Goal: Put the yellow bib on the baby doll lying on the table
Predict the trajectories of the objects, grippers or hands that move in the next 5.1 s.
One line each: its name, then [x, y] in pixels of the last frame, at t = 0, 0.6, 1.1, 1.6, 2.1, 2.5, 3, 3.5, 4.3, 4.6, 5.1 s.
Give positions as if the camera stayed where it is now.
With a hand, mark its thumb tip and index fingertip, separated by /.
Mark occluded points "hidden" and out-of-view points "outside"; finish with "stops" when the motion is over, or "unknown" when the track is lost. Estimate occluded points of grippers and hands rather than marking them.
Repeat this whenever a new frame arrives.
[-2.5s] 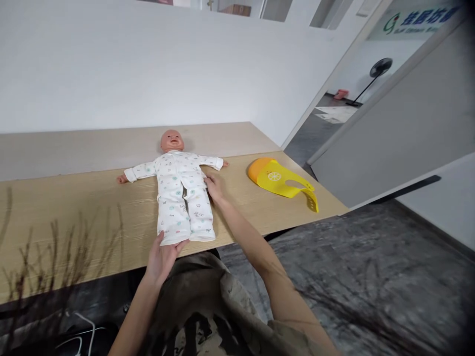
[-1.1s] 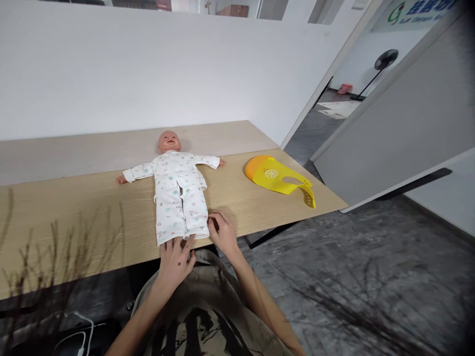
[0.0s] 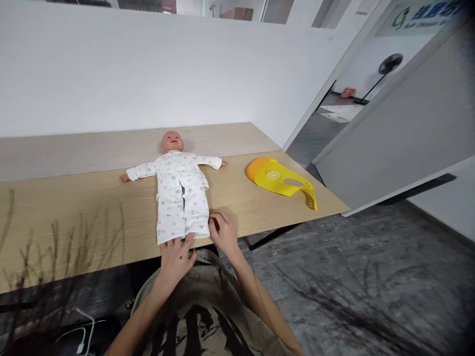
yellow bib with orange pocket: [272, 176] [272, 176] [272, 176] [272, 176] [272, 176] [272, 176] [272, 176] [272, 176] [271, 174] [266, 170] [256, 162]
left hand: [188, 247]/[191, 232] [187, 246]/[191, 233] [187, 246]/[189, 233] [187, 246]/[190, 235] [187, 246]/[190, 235] [188, 246]/[190, 236] [186, 244]/[190, 233] [187, 244]/[190, 235] [188, 246]/[195, 234] [188, 244]/[194, 233] [181, 251]/[192, 244]
right hand: [212, 219]/[207, 219] [213, 223]/[207, 219] [205, 233]/[206, 222] [212, 229]/[209, 228] [210, 228]/[208, 221] [215, 231]/[208, 223] [211, 229]/[207, 224] [250, 207]/[250, 204] [276, 179]/[278, 179] unknown

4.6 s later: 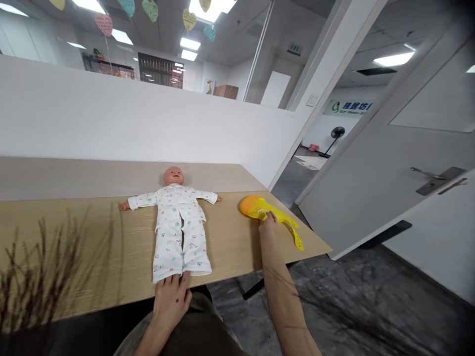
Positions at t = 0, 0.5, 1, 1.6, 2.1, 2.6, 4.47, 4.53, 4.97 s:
yellow bib with orange pocket: [258, 208] [250, 201] [206, 215] [192, 210] [186, 196] [180, 192] [177, 197] [178, 198] [180, 202]
baby doll in white pajamas: [179, 215] [179, 215] [179, 215] [179, 215] [179, 215] [179, 215] [182, 230] [183, 231] [186, 234]
left hand: [180, 285]/[188, 271] [177, 290]/[191, 282] [167, 220]/[170, 210] [173, 208]/[171, 200] [170, 174]/[167, 184] [167, 178]/[167, 181] [165, 182]/[167, 180] stops

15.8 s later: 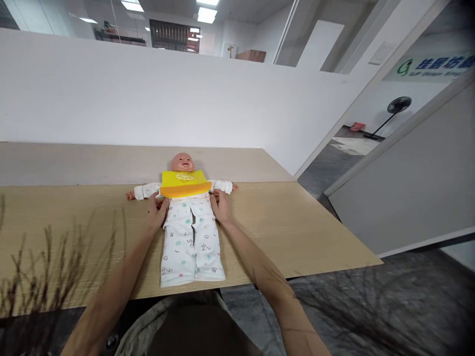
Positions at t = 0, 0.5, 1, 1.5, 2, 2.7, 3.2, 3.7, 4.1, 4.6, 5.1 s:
left hand: [168, 199]/[162, 193] [164, 225]/[164, 211] [162, 220]/[166, 211] [158, 224]/[157, 218] [169, 286]/[176, 280] [188, 296]/[201, 275] [196, 295]/[205, 267] [190, 307]/[200, 284] [155, 255]/[158, 245] [162, 215]/[162, 210] [159, 212]/[159, 206]
right hand: [212, 196]/[212, 192] [212, 210]/[210, 202] [209, 224]/[207, 202] [214, 214]/[212, 210] unknown

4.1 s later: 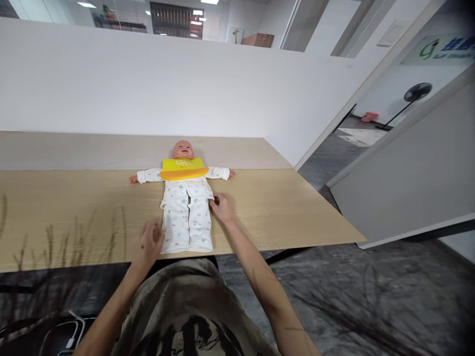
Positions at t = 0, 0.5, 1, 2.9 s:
left hand: [158, 229]/[160, 220] [164, 197]/[164, 193] [161, 194]/[161, 189] [161, 173]/[159, 170]

